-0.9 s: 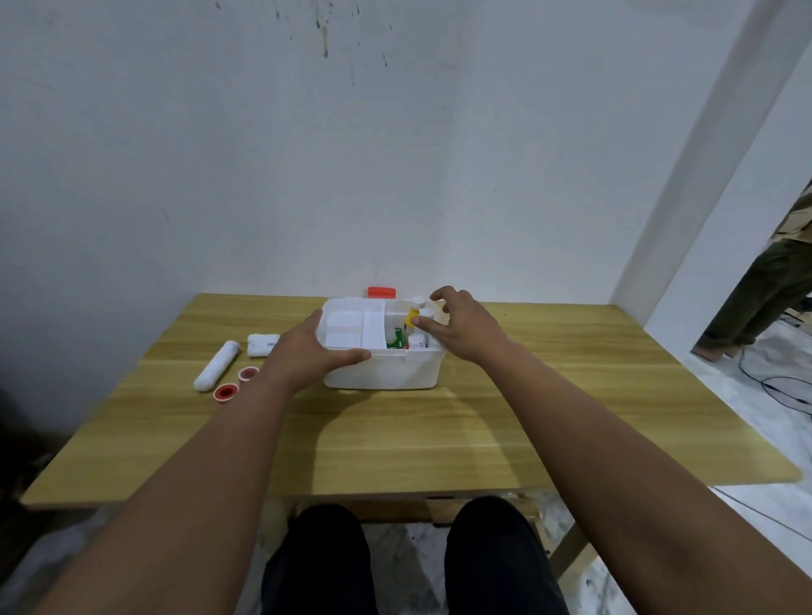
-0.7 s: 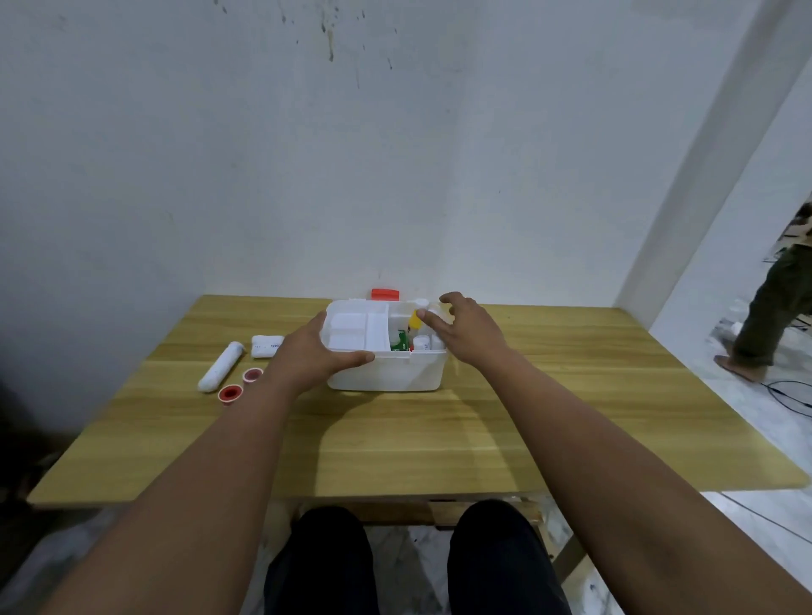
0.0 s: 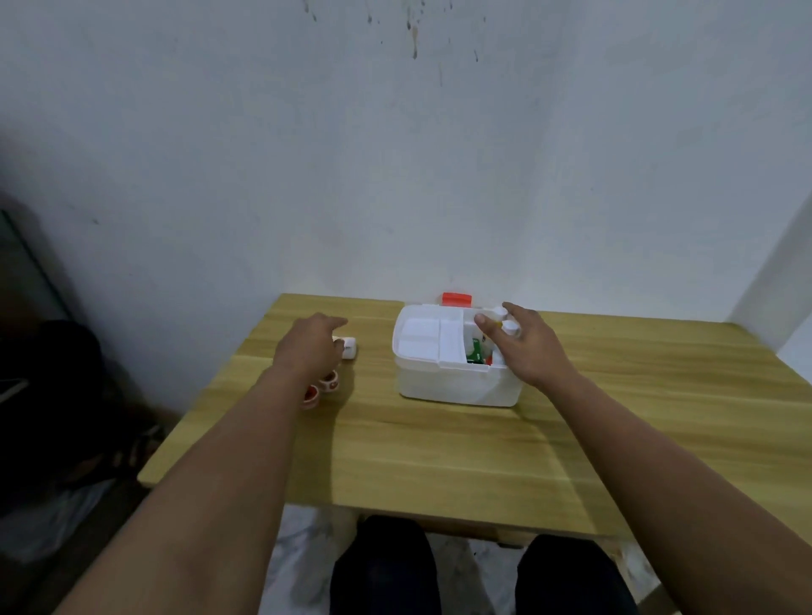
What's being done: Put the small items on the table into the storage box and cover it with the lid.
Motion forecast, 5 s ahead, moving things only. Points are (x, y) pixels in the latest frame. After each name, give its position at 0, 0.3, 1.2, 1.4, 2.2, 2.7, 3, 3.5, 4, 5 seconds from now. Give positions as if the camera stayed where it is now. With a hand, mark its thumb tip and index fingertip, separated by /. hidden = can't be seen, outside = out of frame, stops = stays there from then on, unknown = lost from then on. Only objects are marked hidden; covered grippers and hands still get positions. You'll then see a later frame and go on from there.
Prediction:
white bandage roll: hidden hidden hidden hidden (370, 293) (420, 320) (450, 336) stops
flat white gauze packet: (346, 347) (347, 349) (421, 327) stops
pair of red and white tape rolls: (320, 388) (320, 388) (320, 388) (320, 388) (320, 388) (320, 388) (320, 388) (334, 380) (368, 328) (404, 339)
left hand: (339, 339)/(344, 318) (344, 349)/(350, 334) (423, 326)/(419, 323) (418, 305)/(416, 306) (377, 292)/(359, 281) (456, 321)/(442, 317) (378, 307)/(377, 303) (344, 393)/(337, 382) (374, 331)/(368, 331) (424, 338)/(420, 336)

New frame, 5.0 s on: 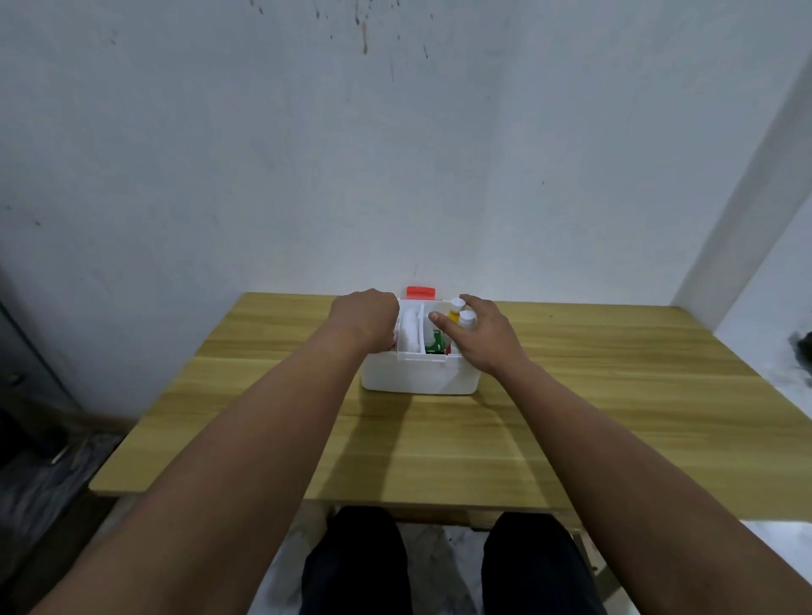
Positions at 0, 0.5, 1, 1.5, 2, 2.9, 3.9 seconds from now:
white first aid storage box: (420, 354) (420, 354) (420, 354) (420, 354) (420, 354) (423, 352) (436, 308)
clear lid with red handle and latch: (420, 295) (420, 295) (422, 282) (422, 257) (422, 324) (425, 318) (437, 277)
pair of red and white tape rolls: (362, 333) (381, 338) stops
left hand: (385, 332)/(380, 329) (373, 279)/(359, 278) (386, 271)/(374, 293) (371, 225)/(374, 268) (383, 297)/(380, 319) (388, 305)/(379, 305) (406, 258)/(389, 265)
right hand: (435, 313)/(462, 297) (473, 276)/(474, 301) (467, 292)/(468, 301) (472, 245)/(490, 287) (469, 310)/(466, 338) (476, 308)/(489, 306) (482, 271)/(492, 271)

